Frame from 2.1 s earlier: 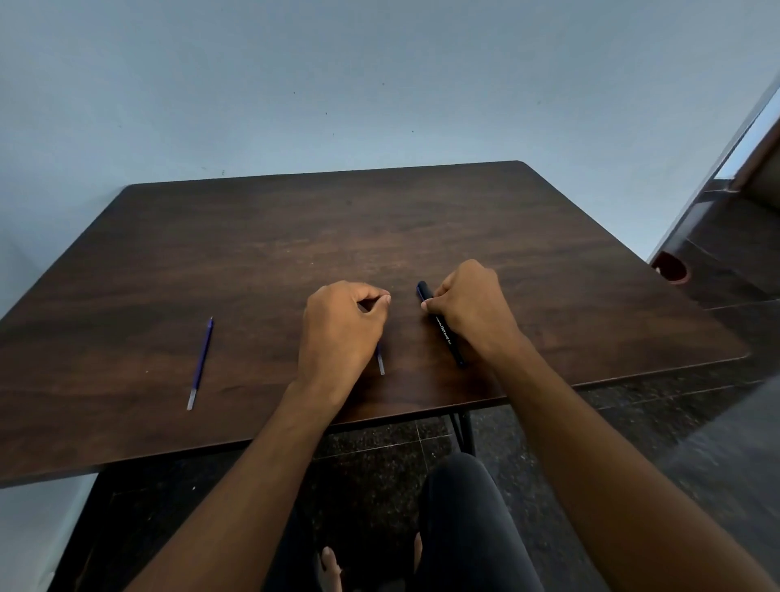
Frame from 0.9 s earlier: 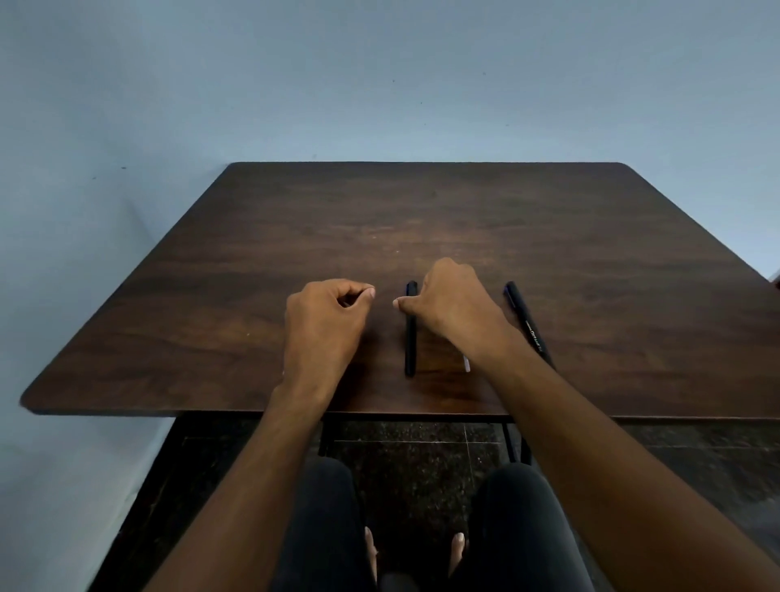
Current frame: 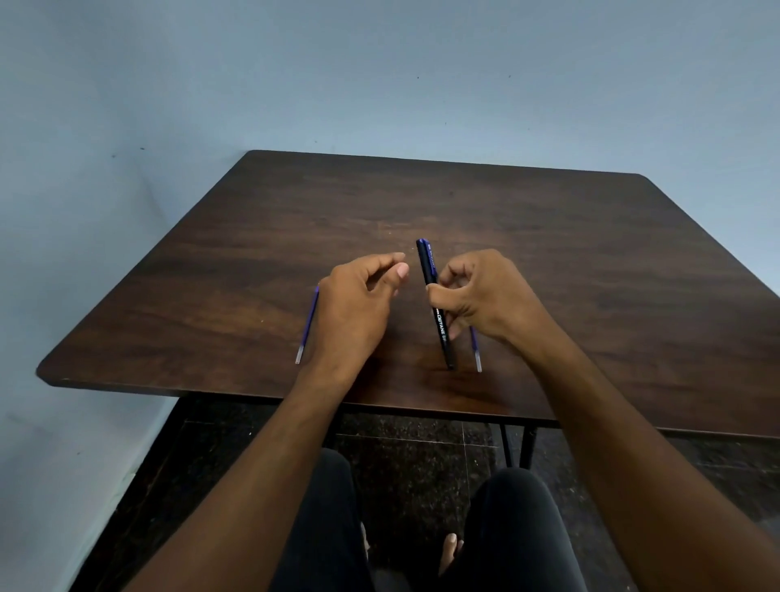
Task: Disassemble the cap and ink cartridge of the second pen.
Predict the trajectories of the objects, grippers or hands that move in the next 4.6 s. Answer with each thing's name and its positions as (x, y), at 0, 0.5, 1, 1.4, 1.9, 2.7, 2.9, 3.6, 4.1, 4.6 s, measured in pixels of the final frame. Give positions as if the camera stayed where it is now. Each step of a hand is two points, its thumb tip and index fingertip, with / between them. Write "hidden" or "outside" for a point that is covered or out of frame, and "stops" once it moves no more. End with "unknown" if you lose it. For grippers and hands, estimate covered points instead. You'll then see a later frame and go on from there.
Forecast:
black pen barrel: (442, 327) (444, 281) (448, 274) (493, 278) (472, 281) (470, 297) (471, 295) (450, 315) (451, 294) (450, 292)
black pen cap: (425, 258) (409, 255) (404, 245) (293, 190) (401, 271) (404, 303) stops
blue-tipped pen grip section: hidden hidden hidden (450, 250) (435, 257) (433, 272) (434, 267) (417, 269) (416, 270) (408, 268)
left hand: (403, 264)/(402, 255) (405, 257)/(401, 251) (402, 243)/(415, 247) (284, 180)/(298, 187) (403, 265)/(392, 268) (418, 275)/(406, 274) (411, 267)/(409, 262) (415, 270)/(428, 263) (415, 244)/(420, 259) (416, 251)/(404, 264)
right hand: (427, 293)/(434, 299) (434, 273)/(427, 276) (427, 263)/(427, 286) (466, 265)/(481, 301) (451, 272)/(456, 298) (448, 288)/(441, 288) (449, 285)/(441, 284) (434, 290)/(429, 311) (429, 283)/(419, 289) (425, 285)/(417, 276)

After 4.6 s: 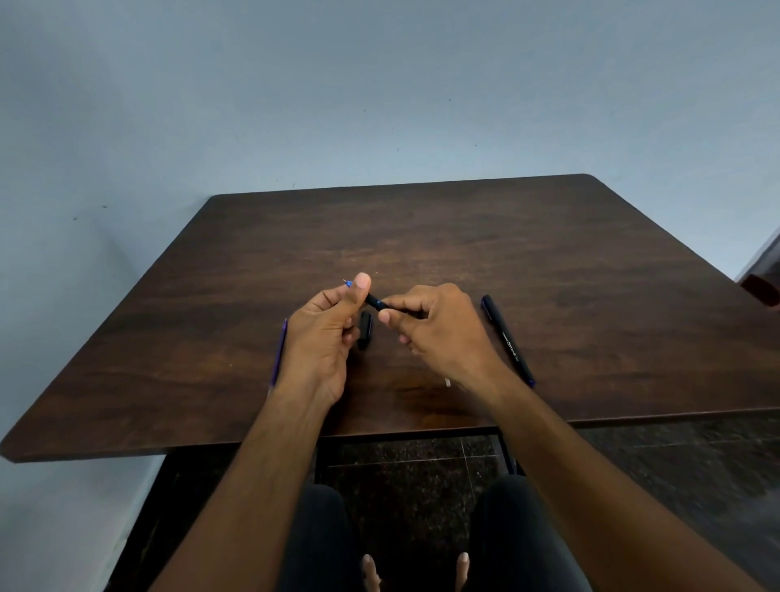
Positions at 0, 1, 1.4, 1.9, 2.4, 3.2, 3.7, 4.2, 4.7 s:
black pen barrel: (408, 314) (416, 312) (413, 313) (409, 314) (409, 315) (413, 320) (420, 330) (421, 337) (421, 339)
blue-tipped pen grip section: (364, 295) (372, 291) (369, 290) (365, 291) (363, 292) (330, 271) (370, 332) (373, 346) (372, 360)
left hand: (368, 279)/(361, 292) (371, 283)/(382, 278) (371, 292)/(369, 285) (364, 291)/(371, 283) (361, 293)/(372, 284) (333, 262)/(332, 274) (385, 342)/(366, 341) (389, 354)/(358, 353) (375, 325)/(360, 334)
right hand: (384, 309)/(376, 302) (390, 308)/(381, 303) (390, 308)/(382, 303) (385, 309)/(377, 300) (385, 310)/(377, 300) (395, 317)/(384, 308) (399, 309)/(391, 302) stops

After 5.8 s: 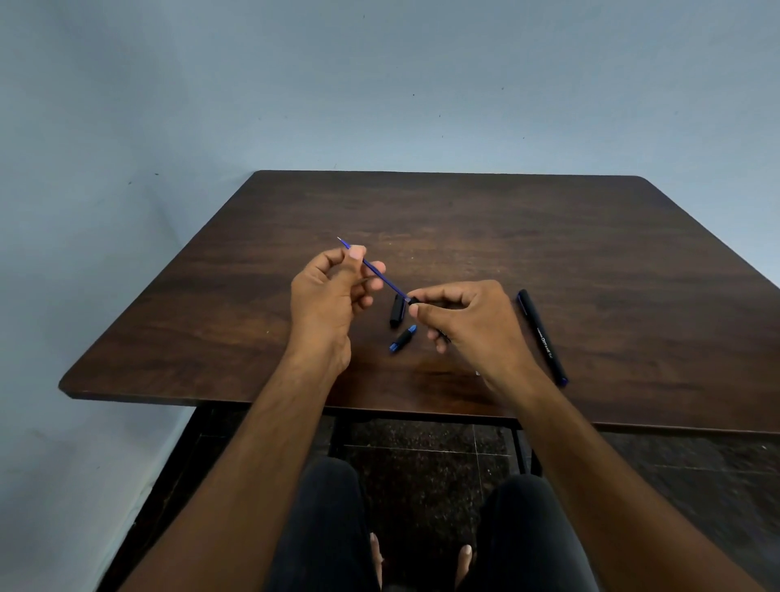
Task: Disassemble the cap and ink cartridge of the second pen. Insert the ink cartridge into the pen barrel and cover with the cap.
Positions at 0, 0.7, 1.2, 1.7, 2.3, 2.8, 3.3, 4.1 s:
black pen barrel: (436, 309) (424, 330) (407, 335) (412, 334) (415, 325) (447, 305) (428, 313) (420, 313)
blue ink cartridge: (374, 271) (304, 296) (295, 335) (305, 337) (308, 333) stops
blue ink cartridge: (480, 359) (480, 359) (480, 359) (480, 359) (480, 359) (480, 359) (477, 335) (485, 326)
left hand: (359, 250)/(362, 255) (319, 256)/(311, 268) (327, 293)/(309, 303) (332, 297)/(309, 306) (384, 281)/(367, 291) (456, 310)/(450, 294) (439, 314)/(438, 297) (432, 316)/(428, 298)
right hand: (415, 306)/(410, 296) (401, 309)/(394, 299) (380, 307)/(375, 302) (386, 307)/(383, 301) (411, 288)/(412, 287) (463, 271)/(460, 294) (462, 313)/(484, 319) (461, 311)/(484, 323)

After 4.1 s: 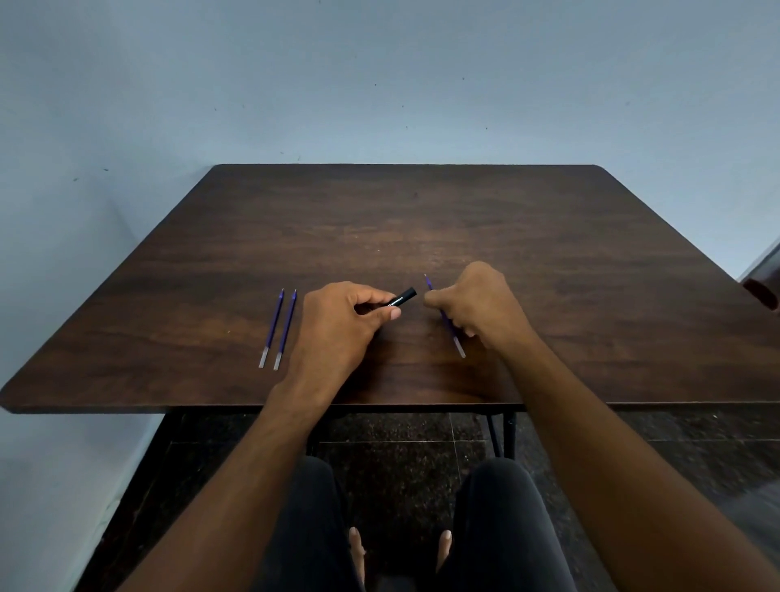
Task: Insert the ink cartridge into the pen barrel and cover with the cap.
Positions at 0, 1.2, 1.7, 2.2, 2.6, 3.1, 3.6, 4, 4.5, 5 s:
black pen barrel: (385, 305) (384, 301) (380, 298) (375, 298) (365, 295) (348, 297) (345, 298) (358, 304) stops
blue-tipped pen grip section: (372, 334) (372, 334) (372, 334) (372, 334) (372, 334) (369, 336) (391, 323) (463, 257) (448, 258) (432, 265)
blue ink cartridge: (445, 315) (446, 262) (429, 269) (417, 274) (405, 273) (391, 269) (388, 272) (404, 281) (405, 279) (400, 282)
left hand: (397, 308)/(392, 290) (396, 305)/(393, 288) (389, 300)/(386, 285) (386, 301)/(384, 286) (379, 297)/(377, 285) (361, 302)/(360, 289) (359, 304)/(357, 292) (372, 309)/(374, 297) stops
right hand: (427, 301)/(449, 313) (444, 262)/(446, 260) (411, 280)/(412, 283) (432, 266)/(431, 268) (416, 262)/(418, 270) (364, 310)/(392, 340) (388, 308)/(392, 333) (451, 261)/(444, 264) (438, 261)/(431, 264) (425, 269)/(418, 270)

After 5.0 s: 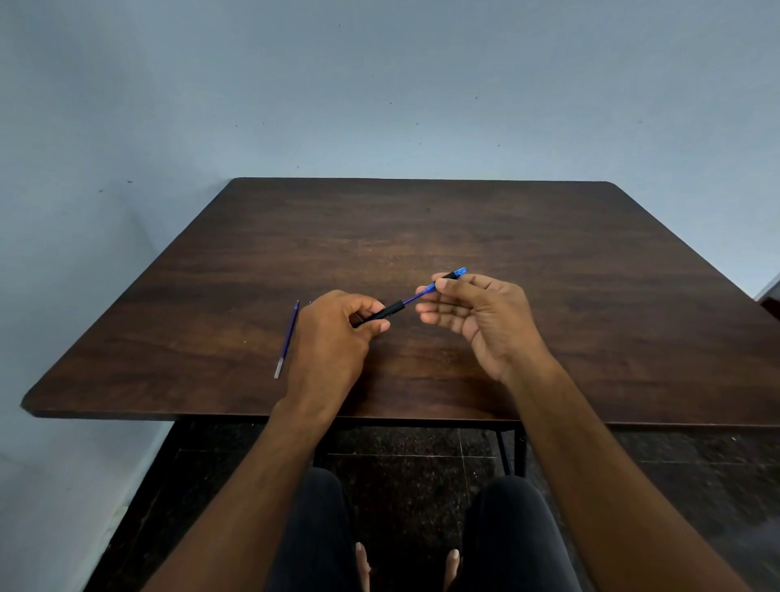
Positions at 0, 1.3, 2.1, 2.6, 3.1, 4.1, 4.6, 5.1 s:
blue-tipped pen grip section: (445, 281) (426, 292) stops
right hand: (439, 285)/(431, 286) (417, 305)/(411, 296) (418, 291)/(419, 302) (421, 297)/(416, 299) stops

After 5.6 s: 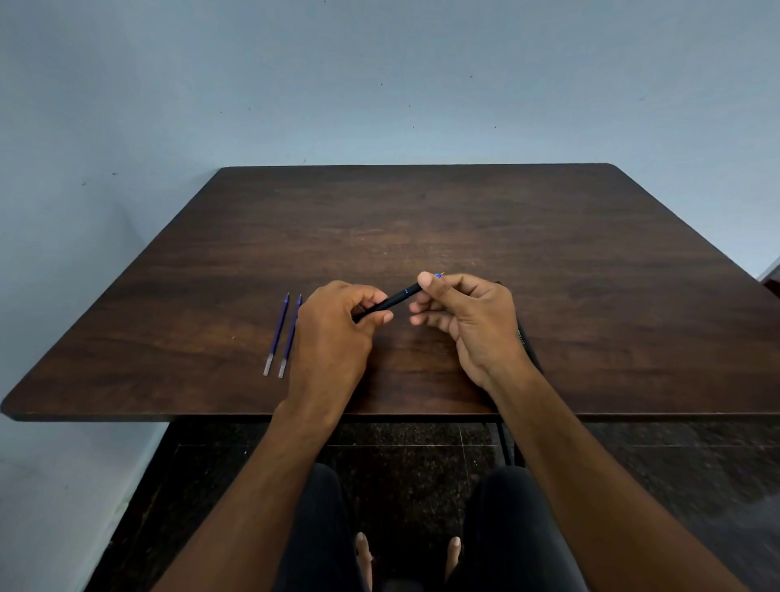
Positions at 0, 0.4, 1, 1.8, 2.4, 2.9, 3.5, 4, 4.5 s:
black pen barrel: (374, 309) (374, 310) (374, 311) (371, 310) (372, 312) (372, 312) (347, 311) (319, 308) (323, 308)
blue-tipped pen grip section: (422, 284) (422, 286) (423, 285) (418, 285) (419, 285) (417, 285) (390, 276) (358, 269) (361, 269)
left hand: (389, 313)/(386, 296) (389, 314)/(386, 297) (390, 316)/(386, 297) (386, 314)/(382, 296) (388, 315)/(381, 296) (387, 316)/(379, 297) (368, 312)/(360, 295) (341, 306)/(330, 291) (344, 307)/(332, 291)
right hand: (422, 279)/(421, 286) (422, 282)/(420, 286) (421, 281)/(420, 286) (421, 287)/(416, 283) (423, 282)/(417, 280) (423, 283)/(415, 278) (409, 291)/(411, 285) (350, 295)/(394, 305) (376, 293)/(388, 308)

